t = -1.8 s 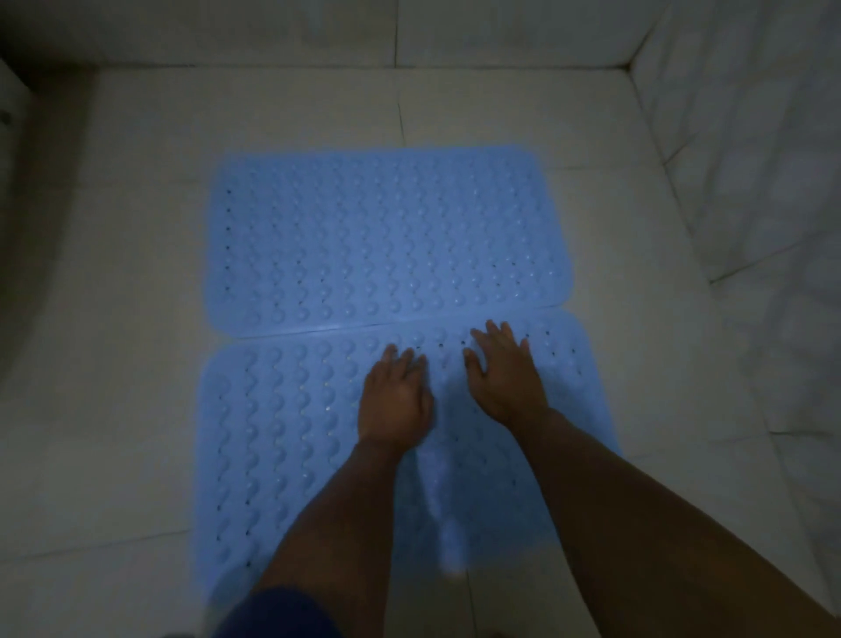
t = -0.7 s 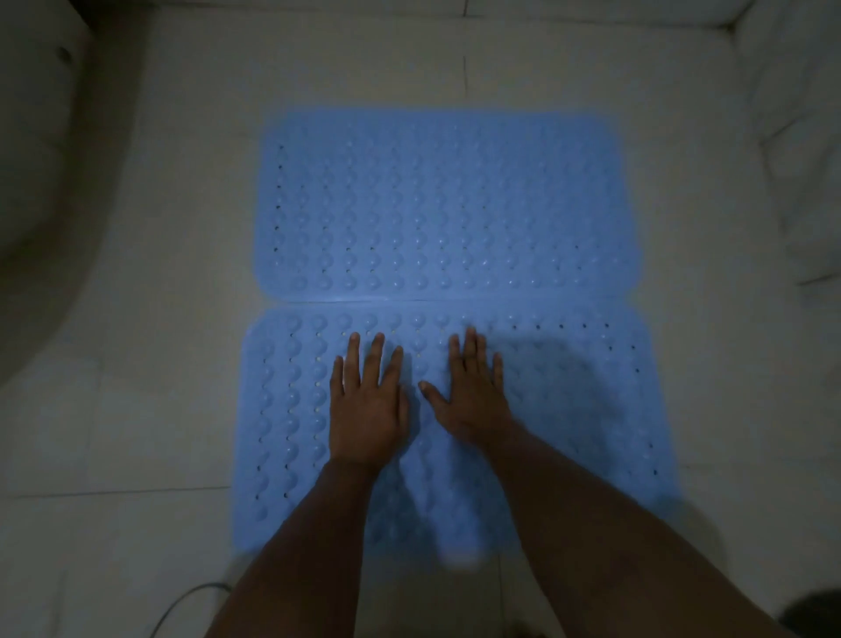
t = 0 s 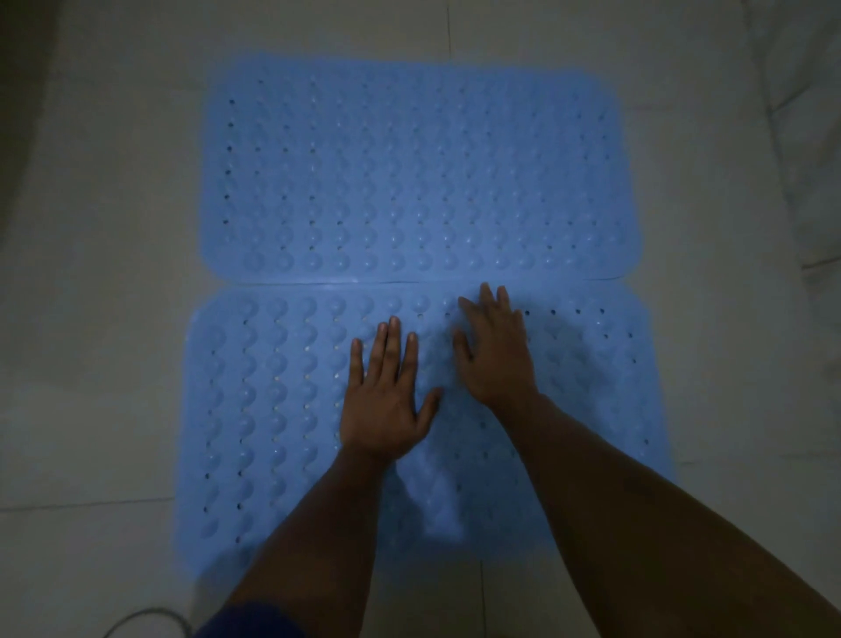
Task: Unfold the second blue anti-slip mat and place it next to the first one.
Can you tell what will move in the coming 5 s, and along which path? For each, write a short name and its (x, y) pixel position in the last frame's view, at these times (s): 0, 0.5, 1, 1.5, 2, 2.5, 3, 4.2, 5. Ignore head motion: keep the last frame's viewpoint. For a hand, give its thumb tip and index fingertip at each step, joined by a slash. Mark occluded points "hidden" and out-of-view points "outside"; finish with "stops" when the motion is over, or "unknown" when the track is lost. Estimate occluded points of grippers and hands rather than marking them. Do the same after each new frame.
left hand: (434, 386)/(406, 334) (428, 375)/(407, 335) (271, 386)/(266, 350) (267, 392)/(256, 354) (281, 390)/(271, 345) (346, 380)/(316, 329) (344, 377)/(319, 328) (164, 435)/(147, 403) (264, 404)/(223, 354)
right hand: (459, 332)/(465, 304) (451, 318)/(459, 289) (310, 391)/(335, 342) (304, 391)/(332, 338) (339, 322)/(362, 288) (357, 334)/(365, 303) (355, 343)/(366, 307) (188, 408)/(240, 338) (267, 341)/(289, 307)

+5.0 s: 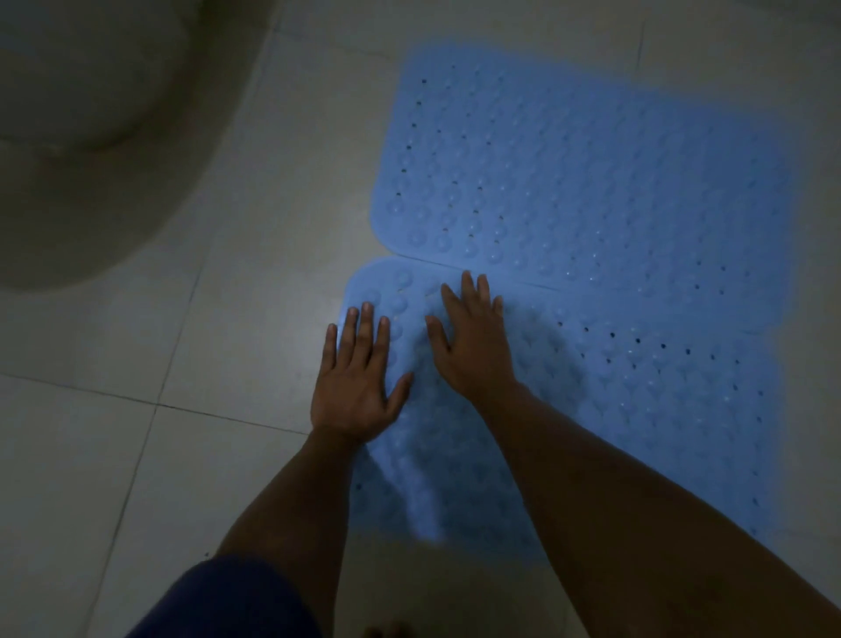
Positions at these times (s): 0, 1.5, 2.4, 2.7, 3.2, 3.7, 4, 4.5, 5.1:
left hand: (405, 372)/(378, 318) (428, 419)/(400, 355) (399, 369)/(389, 331) (397, 380)/(389, 340) (550, 427)/(540, 382) (558, 429)/(549, 378) (569, 424)/(550, 381) (552, 421)/(548, 378) (556, 417)/(553, 376)
right hand: (432, 317)/(446, 289) (459, 357)/(478, 322) (423, 401)/(459, 359) (422, 409)/(454, 356) (585, 381)/(592, 350) (595, 385)/(609, 356) (633, 410)/(645, 381) (569, 425)/(601, 388) (568, 425)/(599, 385)

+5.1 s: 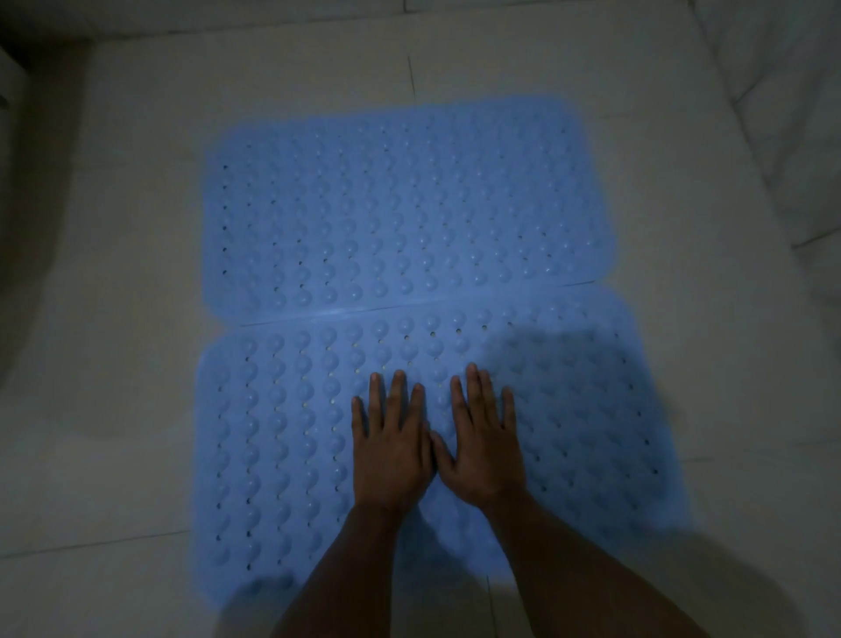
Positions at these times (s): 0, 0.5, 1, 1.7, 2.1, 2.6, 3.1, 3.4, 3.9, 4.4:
left hand: (423, 427)/(414, 388) (464, 437)/(458, 391) (566, 440)/(534, 389) (563, 424)/(538, 388) (538, 416)/(525, 383) (527, 415)/(517, 376) (623, 432)/(611, 385) (652, 435)/(634, 388) (652, 437)/(640, 395) (565, 465)/(564, 422)
right hand: (437, 430)/(459, 381) (500, 377)/(509, 333) (586, 357)/(587, 341) (629, 391)/(623, 378) (550, 418)/(569, 377) (545, 418)/(570, 375) (690, 372)/(681, 352) (689, 379)/(681, 365) (718, 381)/(709, 371) (588, 447)/(617, 401)

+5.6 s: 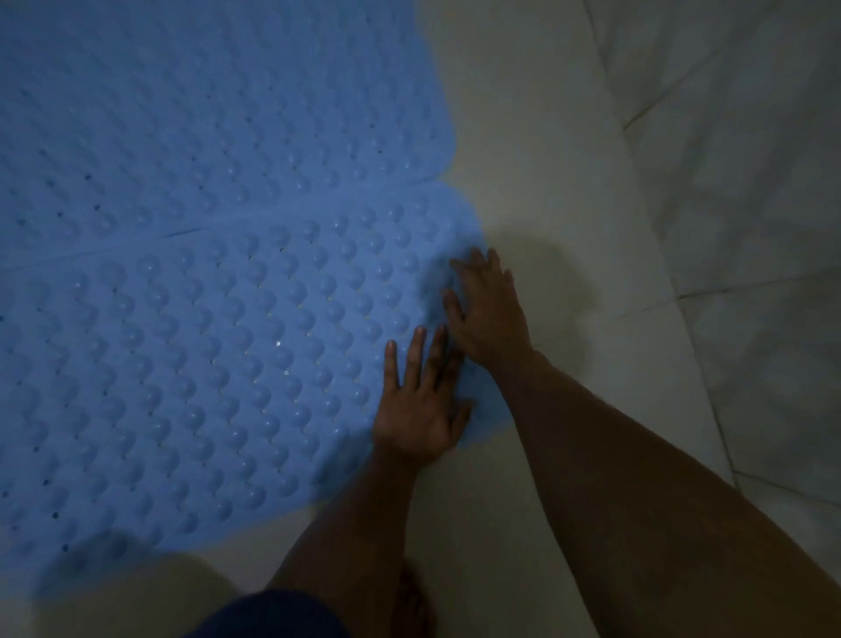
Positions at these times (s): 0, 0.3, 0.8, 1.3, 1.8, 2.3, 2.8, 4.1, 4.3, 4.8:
left hand: (467, 391)/(452, 340) (470, 396)/(452, 342) (325, 400)/(323, 357) (280, 383)/(264, 343) (267, 421)/(248, 373) (350, 409)/(314, 353) (341, 412)/(315, 355) (110, 476)/(90, 426) (123, 474)/(103, 421) (228, 451)/(179, 399)
right hand: (449, 289)/(458, 261) (452, 296)/(464, 263) (364, 366)/(379, 328) (336, 396)/(365, 343) (325, 392)/(366, 328) (330, 305)/(339, 270) (309, 334)/(323, 299) (159, 457)/(205, 371) (134, 394)/(174, 329) (174, 363)/(184, 321)

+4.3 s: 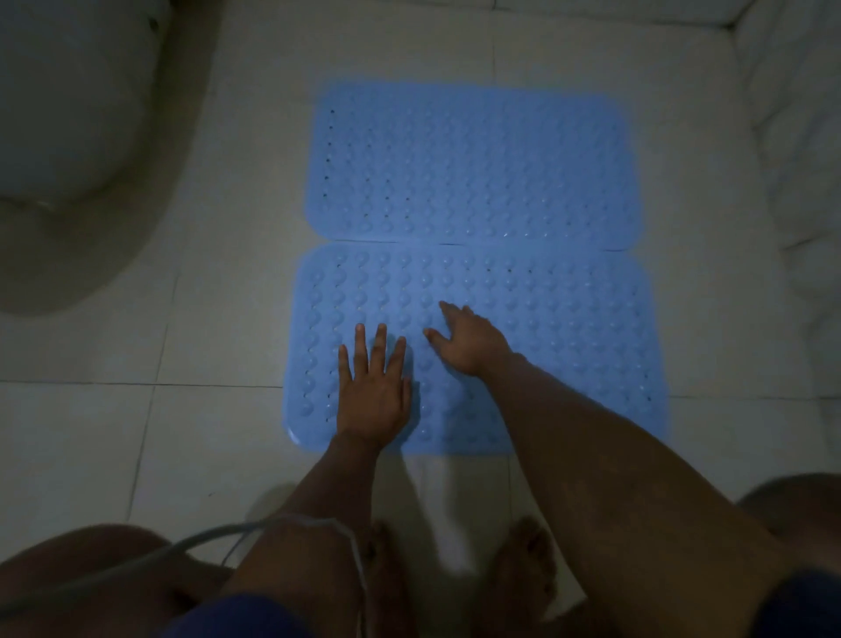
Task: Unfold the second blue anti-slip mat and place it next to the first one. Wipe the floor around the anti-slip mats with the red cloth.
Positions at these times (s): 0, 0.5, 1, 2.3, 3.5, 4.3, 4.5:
left hand: (406, 375)/(395, 341) (440, 393)/(419, 348) (390, 376)/(388, 352) (318, 390)/(306, 361) (350, 296)/(322, 252) unknown
right hand: (425, 329)/(445, 300) (433, 322)/(440, 299) (416, 335)/(422, 313) (334, 360)/(355, 331) (394, 298)/(425, 283) unknown

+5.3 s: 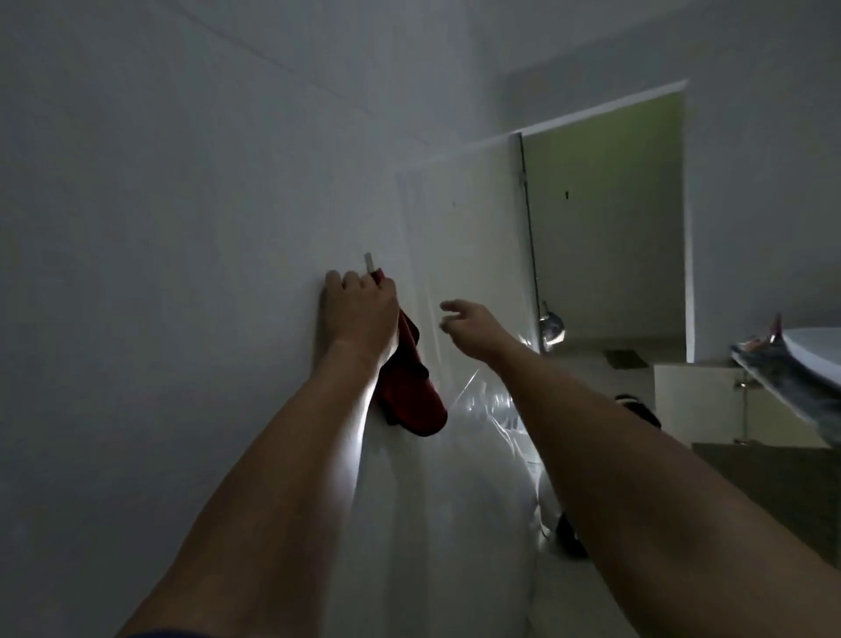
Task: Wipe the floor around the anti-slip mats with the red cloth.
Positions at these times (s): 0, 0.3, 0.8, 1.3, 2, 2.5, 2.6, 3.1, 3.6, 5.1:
red cloth with dark trim: (405, 368) (404, 365) (455, 318) (764, 381) outside outside outside outside outside outside
left hand: (387, 321)/(376, 285) (390, 324)/(391, 283) (449, 210)/(446, 196) (803, 306)/(748, 346) outside outside outside outside outside outside
right hand: (447, 329)/(445, 313) (410, 346)/(410, 344) (453, 307)/(446, 304) outside outside outside outside outside outside outside

